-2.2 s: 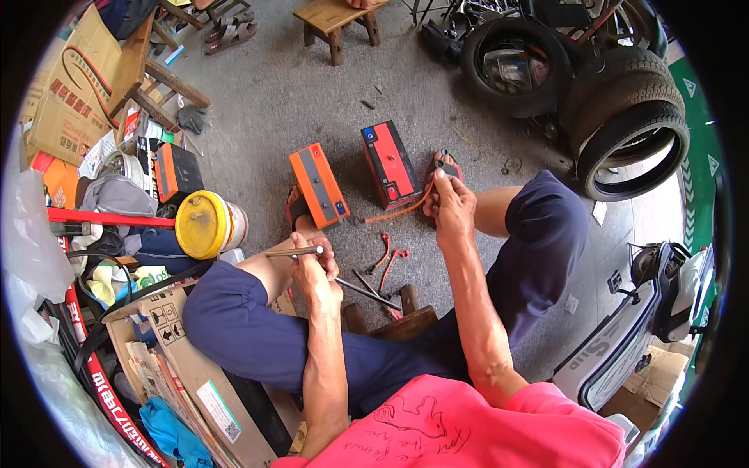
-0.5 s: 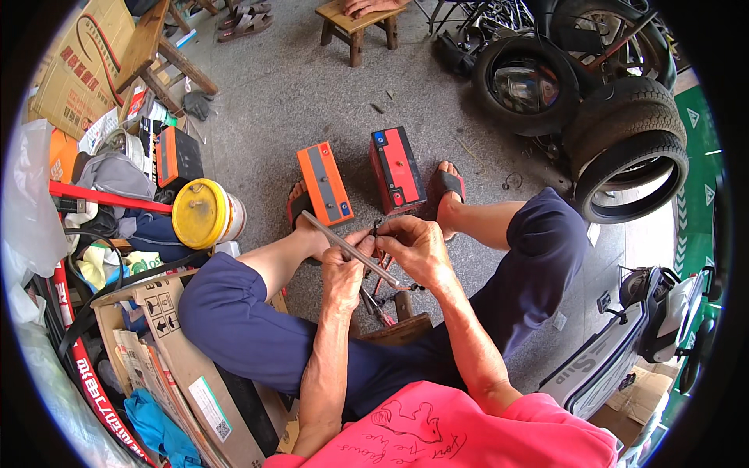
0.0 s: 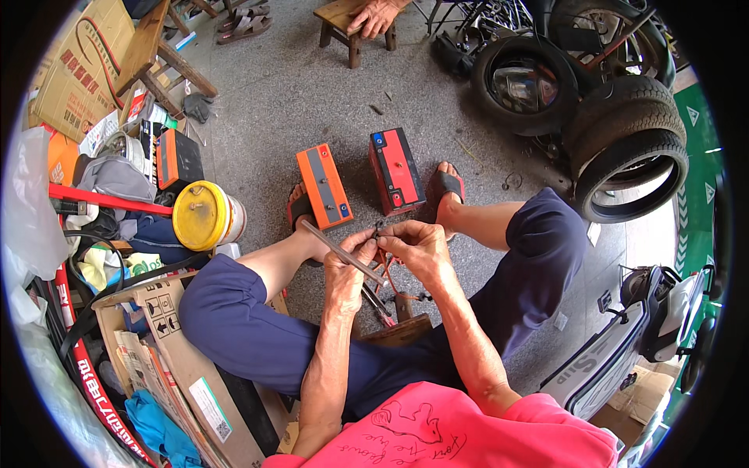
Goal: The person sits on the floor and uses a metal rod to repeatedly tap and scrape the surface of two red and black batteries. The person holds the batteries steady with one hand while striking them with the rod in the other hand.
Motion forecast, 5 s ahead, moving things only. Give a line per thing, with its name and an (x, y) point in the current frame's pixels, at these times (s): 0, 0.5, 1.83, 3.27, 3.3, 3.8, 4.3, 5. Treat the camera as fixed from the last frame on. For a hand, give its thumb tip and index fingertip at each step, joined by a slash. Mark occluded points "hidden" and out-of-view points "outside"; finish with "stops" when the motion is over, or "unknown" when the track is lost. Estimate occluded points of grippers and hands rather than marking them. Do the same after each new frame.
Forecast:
orange battery jumper cable: (386, 259) (388, 257) (385, 136) (388, 153) stops
left hand: (375, 240)/(376, 231) (376, 242)/(374, 229) (343, 232)/(352, 231) (350, 233)/(360, 232) stops
right hand: (381, 241)/(382, 235) (381, 237)/(384, 238) (336, 152)/(341, 146) stops

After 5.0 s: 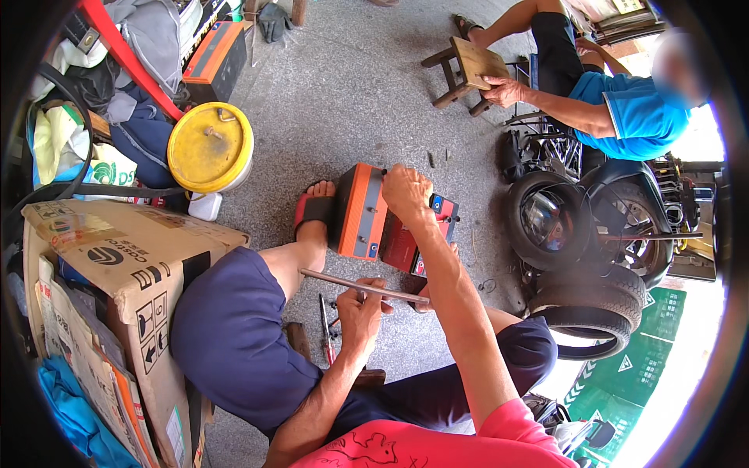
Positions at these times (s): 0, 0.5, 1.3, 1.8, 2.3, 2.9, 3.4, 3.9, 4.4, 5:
metal T-handle socket wrench: (363, 289) (365, 289) (362, 289) (359, 286) (356, 285) (356, 284) (355, 283) (389, 264) (408, 271) (406, 266)
orange battery jumper cable: (441, 221) (440, 222) (426, 221) (412, 213) (409, 213) (408, 213) (403, 220) (401, 224) (404, 218) (400, 217)
left hand: (381, 281)/(386, 285) (385, 282)/(389, 286) (380, 283)/(385, 285) (380, 282)/(380, 286) (376, 282)/(378, 284) (375, 281)/(378, 284) (375, 280)/(378, 284) (404, 254)/(406, 258) (417, 222)/(431, 233) (418, 224)/(430, 234)
right hand: (390, 181)/(396, 182) (394, 190)/(400, 179) (370, 202)/(384, 200) (438, 213)/(437, 208) (454, 218)/(455, 213) (451, 225)/(449, 218) (443, 235)/(441, 227) (441, 241)/(438, 235) (446, 248)/(441, 242) (439, 248)/(436, 241)

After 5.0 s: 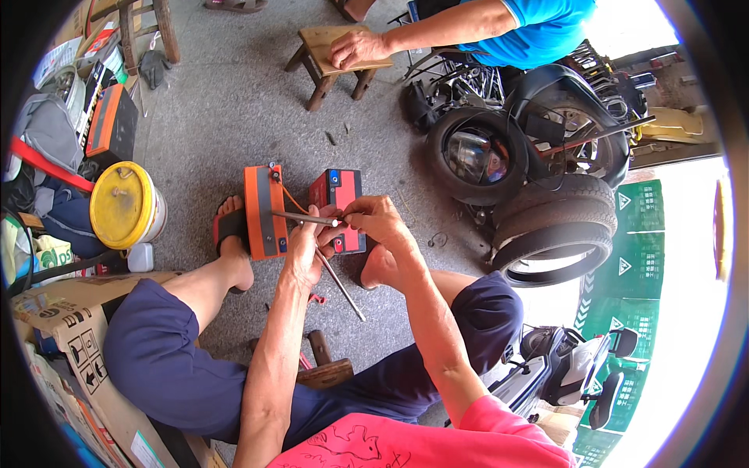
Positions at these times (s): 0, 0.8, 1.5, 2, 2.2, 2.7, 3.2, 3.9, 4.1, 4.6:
metal T-handle socket wrench: (318, 249) (320, 240) (315, 215) stops
right hand: (350, 220)/(347, 214) (351, 212)/(349, 207) (341, 182)/(337, 176) (342, 182)/(337, 175) (344, 182)/(340, 174) (342, 181)/(339, 173) (342, 179)/(343, 172) (341, 179)/(343, 178) stops

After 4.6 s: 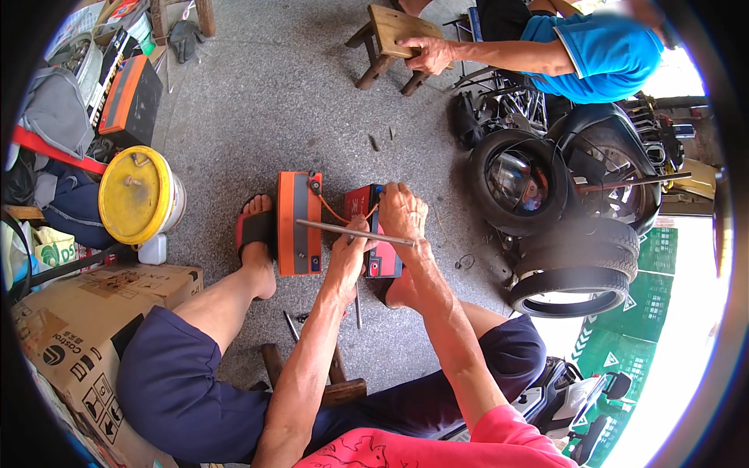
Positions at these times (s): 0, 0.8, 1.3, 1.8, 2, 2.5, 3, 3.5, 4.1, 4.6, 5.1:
metal T-handle socket wrench: (355, 236) (347, 263) (177, 276) (149, 224) (142, 225) (150, 231) (156, 232) (163, 236) (166, 235) (169, 236) (167, 243)
left hand: (366, 221)/(363, 221) (359, 241)/(370, 240) (114, 99)/(245, 138) (103, 90)/(184, 116) (101, 103)/(172, 126) (114, 106)/(185, 139) (127, 108)/(194, 142) (137, 114)/(206, 147) (142, 116)/(207, 153) (149, 121)/(207, 138) (137, 106)/(203, 133)
right hand: (383, 196)/(389, 196) (377, 200)/(379, 200) (367, 195)/(364, 195) (364, 191)/(369, 190) (364, 192)/(369, 190) (366, 194)/(364, 192) (364, 198)/(367, 195) (368, 190)/(372, 188) (370, 191)/(370, 190) (371, 197)/(375, 197) (372, 193)/(376, 190)

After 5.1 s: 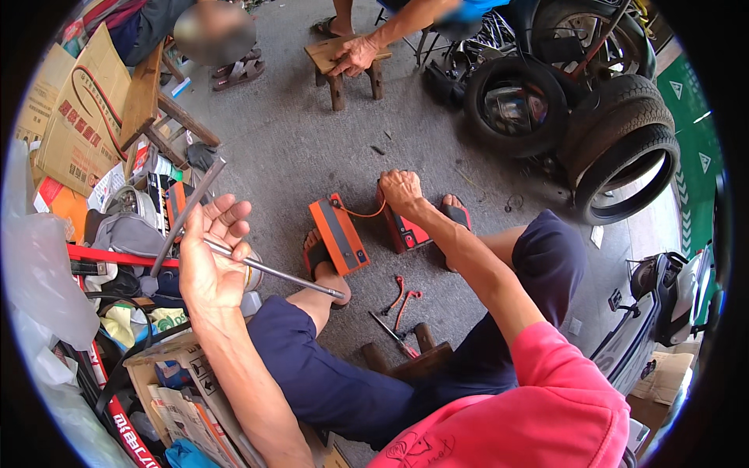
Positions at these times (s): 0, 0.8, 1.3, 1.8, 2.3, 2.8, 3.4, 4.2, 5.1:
metal T-handle socket wrench: (228, 253) (240, 257) (241, 260) (243, 260) (245, 260) (243, 261) (243, 259) (245, 263) (238, 259)
left hand: (191, 201)/(224, 199) (195, 199)/(227, 197) (195, 201)/(226, 199) (200, 200)/(229, 201) (204, 201)/(231, 202) (205, 201)/(233, 203) (210, 201)/(237, 203) (207, 202)/(236, 204) (219, 204)/(246, 209)
right hand: (386, 186)/(389, 182) (397, 206)/(405, 203) (414, 228)/(416, 229) (411, 234)/(412, 230) (410, 235)/(412, 232) (409, 233)/(415, 232) (406, 232)/(415, 234) (360, 243)/(357, 243) (362, 254)/(361, 249)

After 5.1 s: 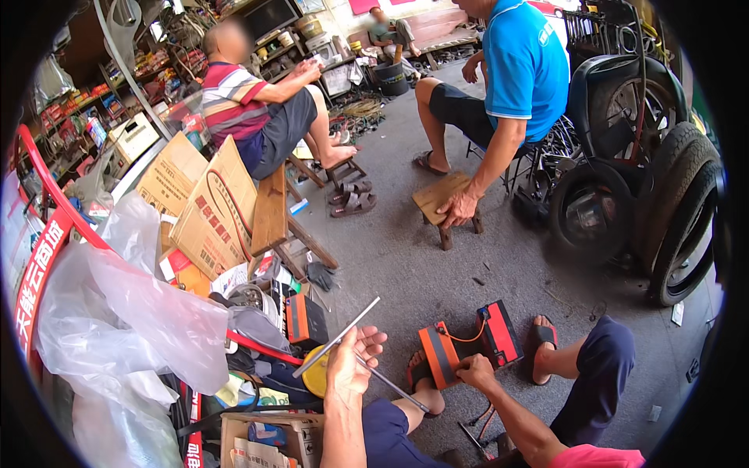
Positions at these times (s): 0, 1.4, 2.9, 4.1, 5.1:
metal T-handle socket wrench: (363, 364) (365, 363) (366, 364) (367, 361) (381, 357)
left hand: (354, 323)/(374, 329) (357, 325)/(375, 332) (351, 320)/(371, 326) (355, 319)/(375, 325) (373, 318)/(391, 328)
right hand: (462, 371)/(461, 367) (459, 376)/(462, 374) (461, 370)/(460, 367) (464, 372)/(466, 372) (497, 352)/(503, 353)

